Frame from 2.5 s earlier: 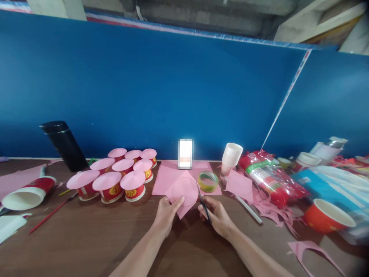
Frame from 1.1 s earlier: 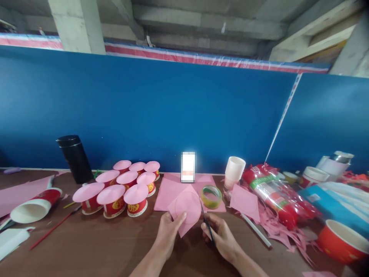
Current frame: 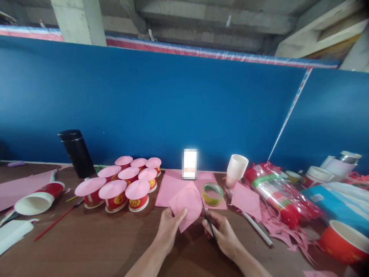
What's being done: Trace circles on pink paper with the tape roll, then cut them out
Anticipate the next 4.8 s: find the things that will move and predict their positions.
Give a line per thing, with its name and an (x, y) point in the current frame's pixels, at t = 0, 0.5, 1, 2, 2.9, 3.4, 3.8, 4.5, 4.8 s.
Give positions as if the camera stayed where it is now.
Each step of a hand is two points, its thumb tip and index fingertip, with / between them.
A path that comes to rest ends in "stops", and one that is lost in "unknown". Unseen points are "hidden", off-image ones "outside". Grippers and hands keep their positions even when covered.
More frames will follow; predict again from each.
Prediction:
pink paper piece with traced circle: (187, 205) (187, 204) (187, 204) (186, 205) (187, 204) (192, 205) (195, 209) (191, 203) (188, 201)

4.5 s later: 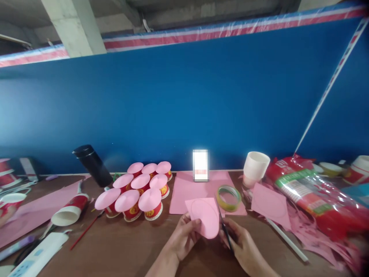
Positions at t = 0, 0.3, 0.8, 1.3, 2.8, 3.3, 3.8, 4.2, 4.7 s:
pink paper piece with traced circle: (204, 216) (201, 213) (197, 210) (195, 207) hidden (200, 210) (202, 208) (201, 206) (202, 210)
left hand: (201, 220)/(204, 215) (199, 216)/(199, 210) (195, 214)/(193, 205) (195, 214)/(191, 211) unknown
right hand: (219, 231)/(215, 223) (218, 233)/(216, 223) (220, 230)/(217, 224) (221, 231)/(221, 231) (222, 229)/(222, 231) (222, 225)/(219, 223) (221, 228)/(219, 222) stops

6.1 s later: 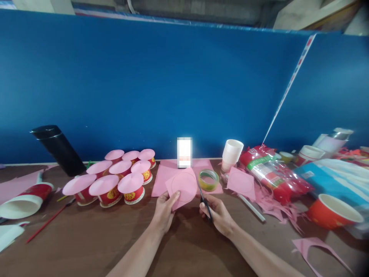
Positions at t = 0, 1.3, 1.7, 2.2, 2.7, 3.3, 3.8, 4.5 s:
right hand: (201, 203)/(196, 197) (201, 203)/(197, 200) (201, 203)/(198, 204) (200, 203)/(198, 205) (200, 203)/(199, 204) (200, 203)/(197, 201) stops

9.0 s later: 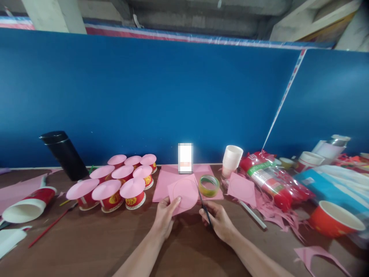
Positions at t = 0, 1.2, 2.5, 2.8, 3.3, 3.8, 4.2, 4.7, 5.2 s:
left hand: (181, 197)/(182, 195) (182, 198)/(184, 195) (181, 197)/(182, 195) (181, 197)/(183, 195) (182, 198)/(183, 196) (180, 197)/(183, 195) (191, 210)/(191, 203) (197, 206)/(195, 200) (198, 199)/(194, 194)

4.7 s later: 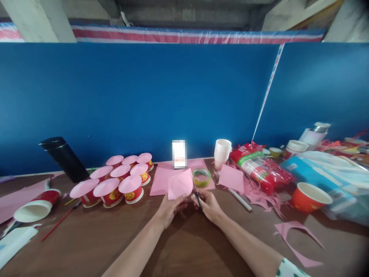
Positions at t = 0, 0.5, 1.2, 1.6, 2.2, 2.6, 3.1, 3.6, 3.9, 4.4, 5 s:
left hand: (187, 195)/(186, 190) (188, 189)/(186, 185) (185, 188)/(185, 190) stops

